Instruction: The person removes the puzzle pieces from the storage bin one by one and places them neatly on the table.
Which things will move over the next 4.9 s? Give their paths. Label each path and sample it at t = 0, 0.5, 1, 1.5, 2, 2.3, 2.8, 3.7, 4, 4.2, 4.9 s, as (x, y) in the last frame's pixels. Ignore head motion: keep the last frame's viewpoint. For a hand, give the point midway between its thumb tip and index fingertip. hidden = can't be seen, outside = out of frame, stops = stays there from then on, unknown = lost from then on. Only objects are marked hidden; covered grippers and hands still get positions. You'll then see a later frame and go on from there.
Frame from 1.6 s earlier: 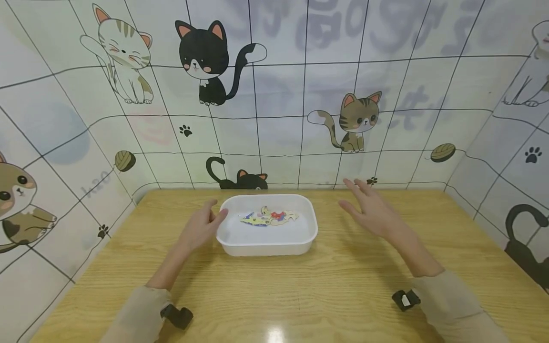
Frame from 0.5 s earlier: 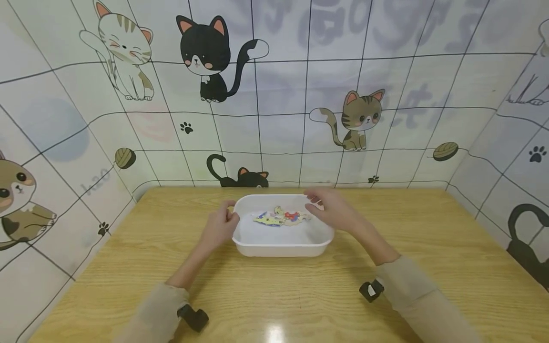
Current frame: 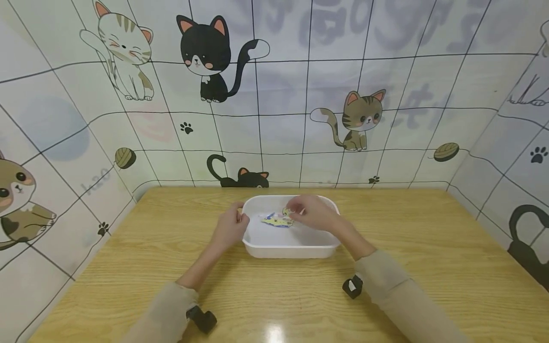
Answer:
long yellow and blue puzzle piece: (276, 221) (276, 221) (277, 222) (276, 225) (281, 212) (292, 200) (320, 185) (351, 195) (353, 202) (352, 209) (350, 210)
right hand: (292, 212) (287, 220) (291, 228) (291, 229) (296, 214) (308, 201) (337, 186) (367, 198) (368, 205) (368, 210) (369, 212)

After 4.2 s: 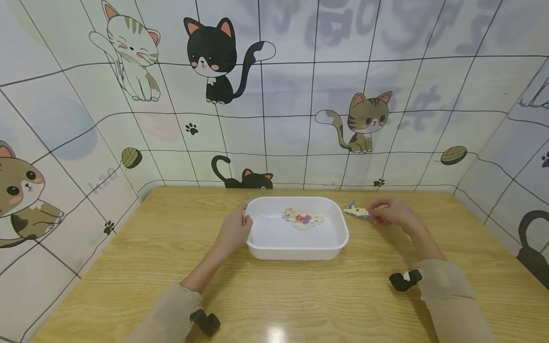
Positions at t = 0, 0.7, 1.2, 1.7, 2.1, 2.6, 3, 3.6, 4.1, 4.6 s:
right hand: (373, 213) (374, 215) (374, 206) (360, 195) (343, 196) (329, 203) (313, 210) (306, 218) (306, 223) (305, 211)

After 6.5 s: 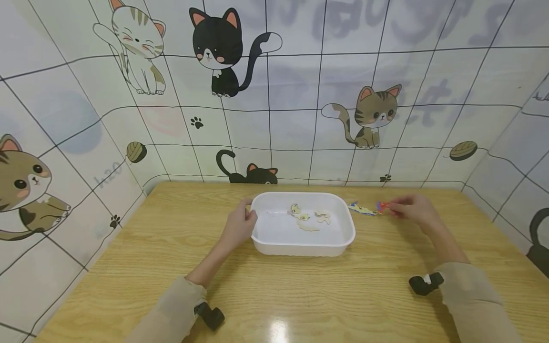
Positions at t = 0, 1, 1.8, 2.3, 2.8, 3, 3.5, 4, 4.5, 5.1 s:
right hand: (393, 205) (401, 210) (392, 203) (376, 191) (355, 191) (342, 196) (316, 208) (307, 214) (309, 220) (309, 224)

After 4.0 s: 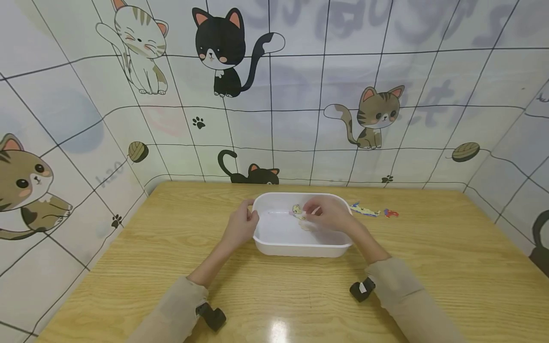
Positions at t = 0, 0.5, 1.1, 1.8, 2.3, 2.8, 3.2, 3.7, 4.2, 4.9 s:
small pointed cream puzzle piece: (304, 216) (304, 219) (304, 221) (303, 217) (316, 209) (340, 202) (361, 199) (383, 203) (403, 211) (406, 214)
right hand: (309, 214) (310, 220) (311, 225) (311, 220) (323, 214) (346, 205) (367, 202) (391, 206) (411, 214) (416, 214)

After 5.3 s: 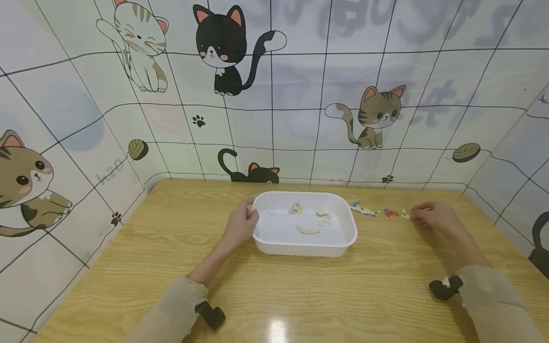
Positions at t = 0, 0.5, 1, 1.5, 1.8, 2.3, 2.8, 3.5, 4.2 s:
small rounded cream puzzle piece: (297, 208) (297, 208) (297, 208) (297, 208) (297, 208) (297, 208) (297, 208) (297, 218) (299, 223)
right hand: (417, 211) (405, 198) (380, 195) (355, 197) (335, 204) (315, 209) (305, 208) (304, 217) (304, 222)

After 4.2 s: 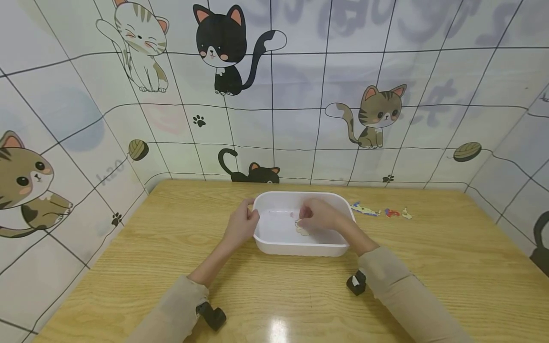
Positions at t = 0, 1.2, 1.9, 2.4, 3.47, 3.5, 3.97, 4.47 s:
small rounded cream puzzle piece: (299, 223) (306, 210) (337, 198) (361, 197) (411, 208) (412, 209) (418, 213) (417, 214)
right hand: (305, 222) (314, 210) (345, 199) (371, 197) (422, 210) (423, 210) (429, 216) (431, 214)

